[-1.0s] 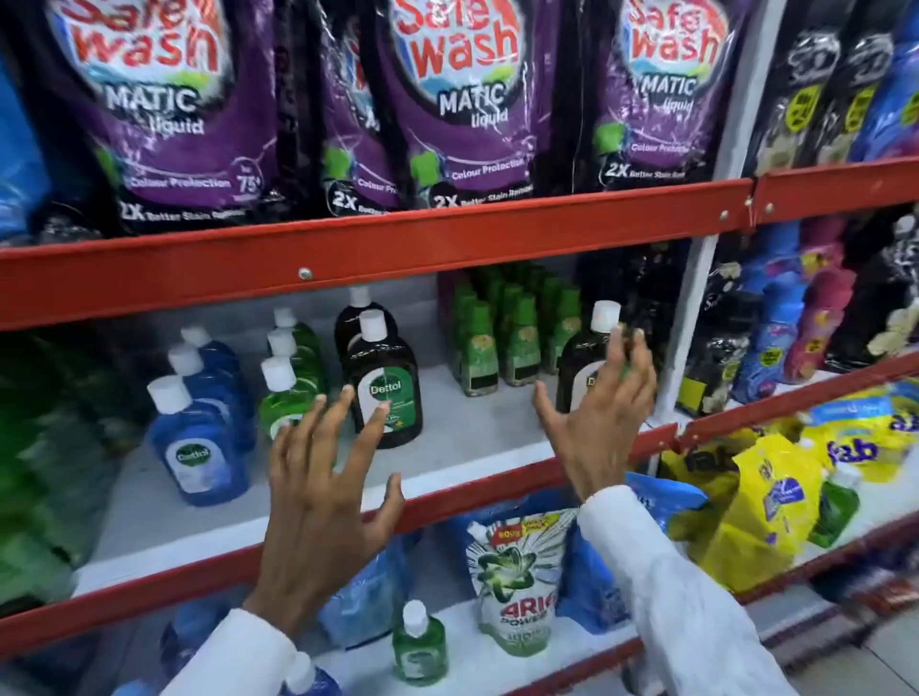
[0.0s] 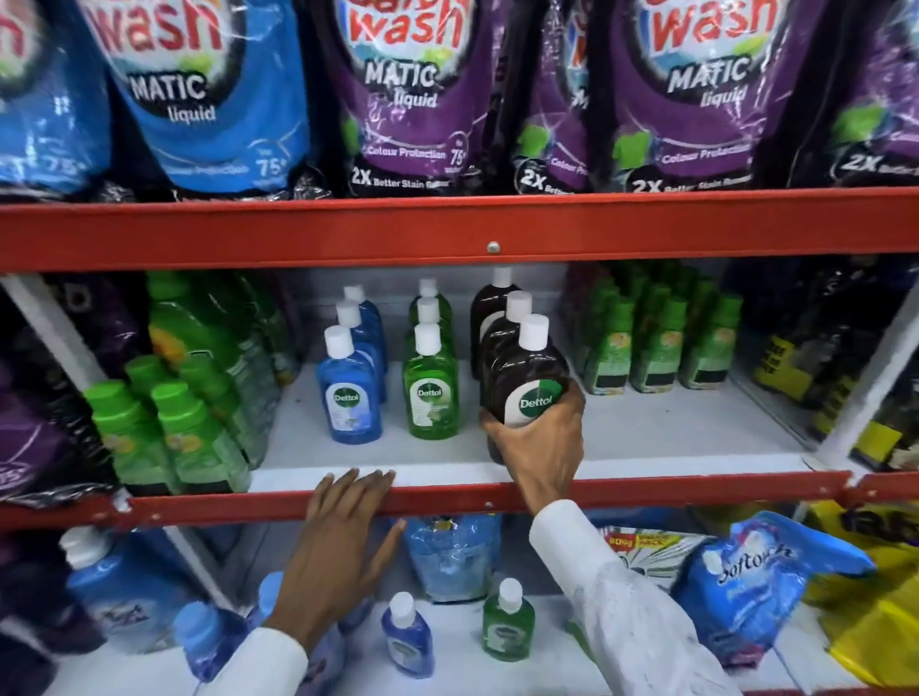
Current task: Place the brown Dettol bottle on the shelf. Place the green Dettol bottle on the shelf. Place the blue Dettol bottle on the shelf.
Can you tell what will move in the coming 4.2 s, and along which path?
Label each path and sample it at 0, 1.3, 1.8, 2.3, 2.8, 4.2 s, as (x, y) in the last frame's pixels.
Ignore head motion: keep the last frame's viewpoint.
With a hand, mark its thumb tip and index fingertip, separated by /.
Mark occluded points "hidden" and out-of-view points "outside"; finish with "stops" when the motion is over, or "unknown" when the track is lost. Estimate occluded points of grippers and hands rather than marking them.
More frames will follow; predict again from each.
green Dettol bottle: (507, 624) (434, 474) (430, 422) stops
blue Dettol bottle: (408, 637) (408, 637) (408, 637) (408, 637) (397, 640) (335, 428)
left hand: (401, 523)/(390, 484) (376, 535)/(375, 477) (372, 539)/(374, 476) (328, 538)/(329, 478) (311, 543)/(318, 481) (315, 479)/(307, 439)
right hand: (480, 413)/(563, 382) (416, 455)/(441, 424) (406, 401)/(434, 373) (451, 516)/(451, 501) (392, 649)/(405, 628) (345, 477)/(361, 440)

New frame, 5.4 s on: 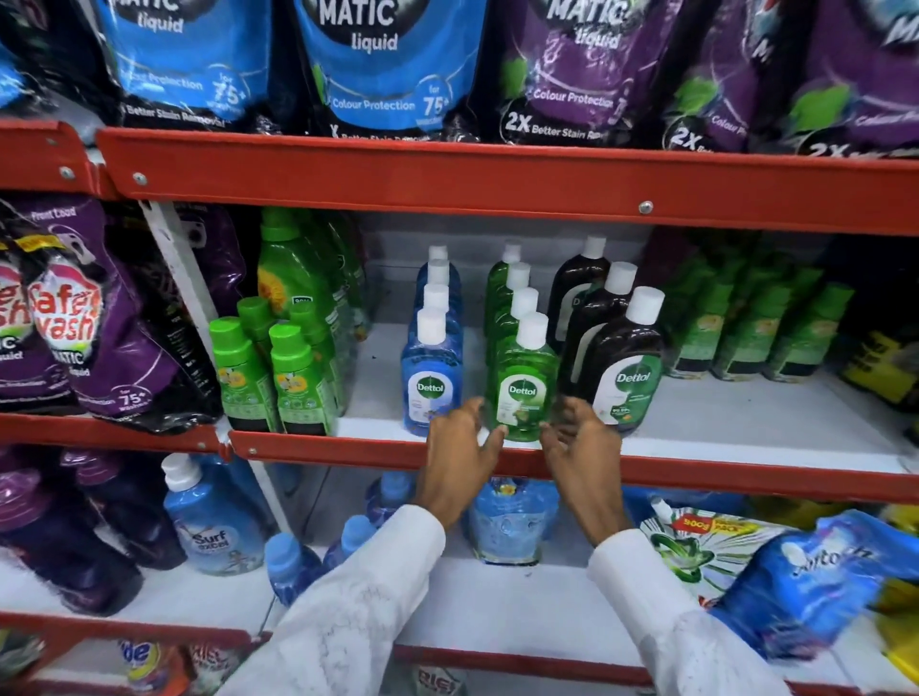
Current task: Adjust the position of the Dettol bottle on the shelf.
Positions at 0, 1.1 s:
left hand: (504, 427)/(494, 410) (579, 421)/(577, 403)
right hand: (544, 427)/(549, 403) (658, 424)/(665, 395)

